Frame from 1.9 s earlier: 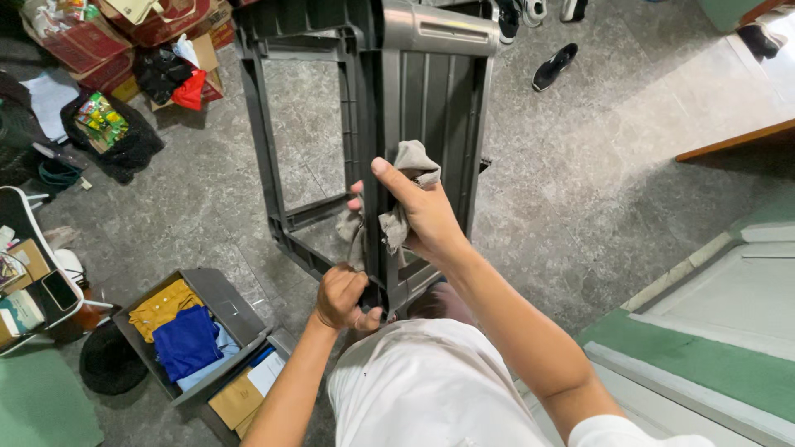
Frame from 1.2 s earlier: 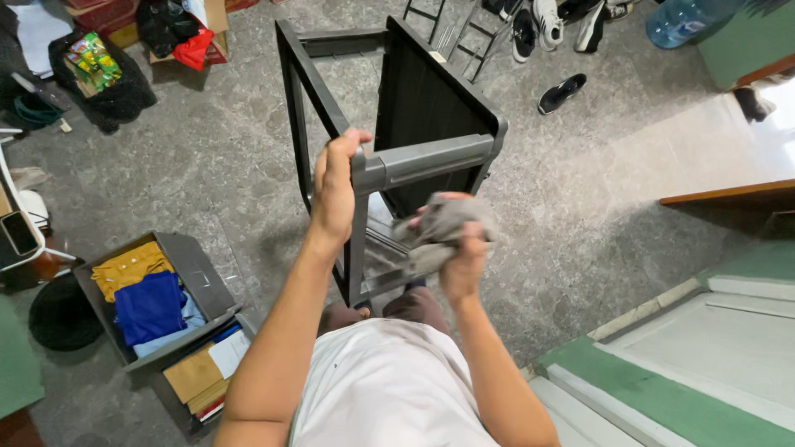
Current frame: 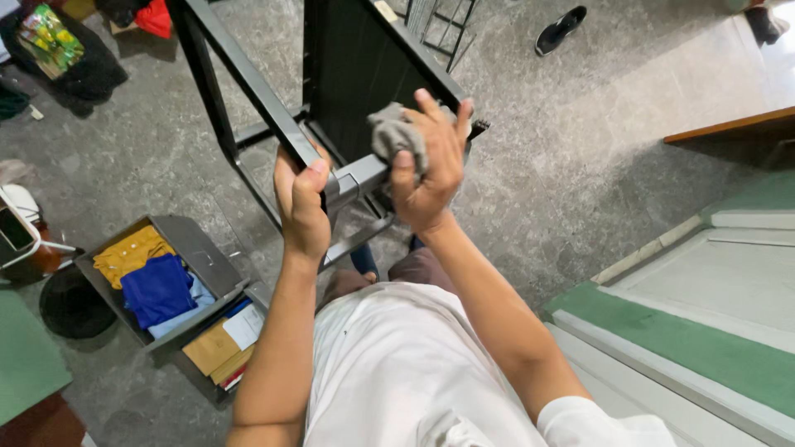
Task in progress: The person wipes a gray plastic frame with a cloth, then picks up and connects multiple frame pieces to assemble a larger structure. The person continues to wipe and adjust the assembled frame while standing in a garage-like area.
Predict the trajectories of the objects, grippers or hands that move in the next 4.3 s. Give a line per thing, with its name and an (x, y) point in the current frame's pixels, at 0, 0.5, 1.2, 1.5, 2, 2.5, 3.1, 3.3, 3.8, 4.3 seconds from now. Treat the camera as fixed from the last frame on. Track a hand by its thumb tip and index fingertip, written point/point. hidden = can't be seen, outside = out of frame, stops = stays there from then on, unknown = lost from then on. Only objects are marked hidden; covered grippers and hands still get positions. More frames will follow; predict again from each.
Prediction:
gray plastic drawer frame: (325, 106) (330, 93) (377, 113) (373, 123) (366, 100) (394, 90) (360, 105) (339, 105) (370, 112) (370, 123)
gray cloth: (400, 137) (491, 124) (510, 139) (483, 155) (367, 92) (345, 163) (324, 164) (306, 205) (358, 205) (401, 210)
left hand: (318, 167)/(323, 161) (314, 187)/(308, 164) (249, 104)/(274, 82) (206, 71)/(269, 77) (274, 161)/(260, 110) (280, 184)/(296, 112) (305, 166)/(263, 126) (234, 155)/(200, 99) (278, 135)/(246, 84) (265, 80)/(255, 49)
right hand: (403, 148)/(403, 124) (537, 109)/(509, 86) (467, 165)/(513, 121) (457, 166)/(494, 136) (348, 133)/(378, 91) (322, 186)/(344, 150) (321, 197)/(314, 163) (306, 229)/(301, 203) (330, 240)/(330, 205) (397, 216)/(398, 216)

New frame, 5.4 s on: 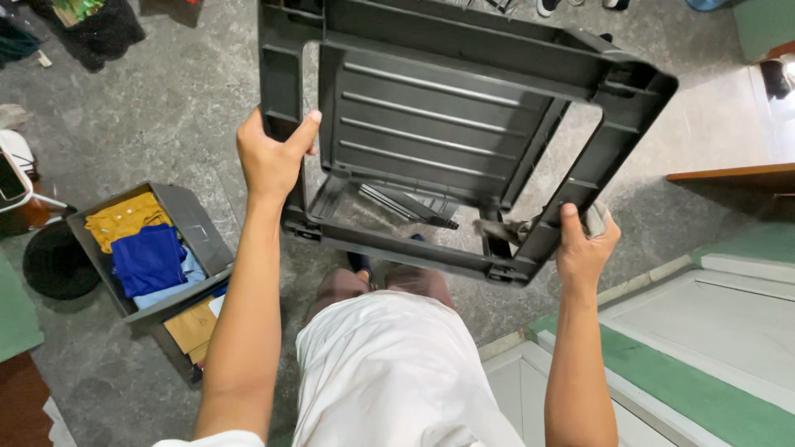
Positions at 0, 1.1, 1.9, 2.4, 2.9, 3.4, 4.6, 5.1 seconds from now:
gray plastic drawer frame: (441, 137) (353, 161) (344, 122) (357, 154) (410, 145) (408, 134) (399, 166) (397, 142)
gray cloth: (547, 227) (462, 243) (392, 177) (408, 246) (400, 240) (372, 243) (410, 204) (477, 151)
left hand: (314, 118)/(300, 122) (266, 148)/(238, 133) (351, 163)/(354, 142) (249, 134)/(269, 157) (335, 187)/(322, 167) (348, 192)/(325, 153) (358, 183)/(365, 204) (246, 156)/(242, 103)
right hand: (577, 206)/(577, 202) (445, 271)/(451, 239) (397, 200)/(392, 174) (411, 266)/(399, 230) (363, 271)/(371, 229) (366, 262)/(370, 226) (411, 203)/(400, 197) (456, 156)/(466, 125)

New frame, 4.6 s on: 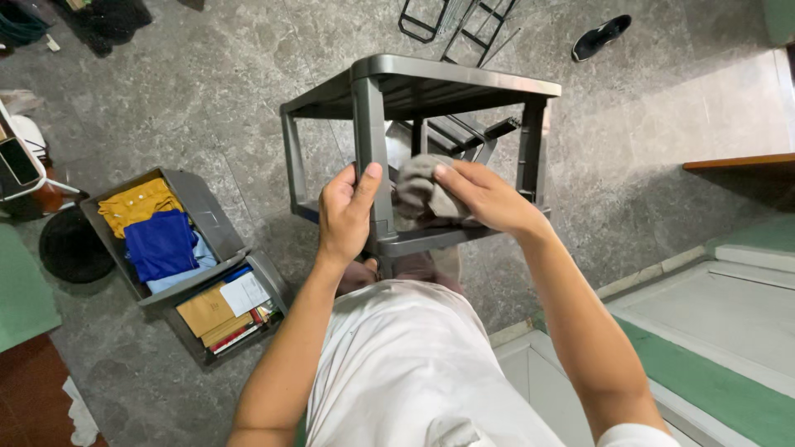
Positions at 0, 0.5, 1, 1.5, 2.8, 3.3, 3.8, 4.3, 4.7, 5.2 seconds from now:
gray plastic drawer frame: (416, 149) (416, 124) (439, 164) (435, 119) (469, 150) (443, 145) (407, 130) (396, 118) (412, 112) (392, 59)
gray cloth: (426, 189) (499, 132) (586, 170) (566, 191) hidden (411, 159) (458, 235) (461, 86) (485, 84) (536, 79)
left hand: (375, 167)/(381, 188) (264, 137)/(258, 84) (248, 233)/(281, 199) (346, 151)/(365, 148) (327, 134)/(353, 143) (315, 129)/(332, 159) (279, 117)/(294, 152) (262, 112)/(293, 131) (284, 108)/(310, 123) (299, 118)/(311, 132)
right hand: (428, 188)/(416, 182) (477, 138)/(487, 105) (669, 100)/(629, 103) (715, 171)/(670, 143) (389, 125)/(369, 104) (417, 163)/(408, 175) (453, 225)/(430, 220) (461, 123)/(460, 85) (381, 199)/(379, 181) (654, 42)/(535, 17)

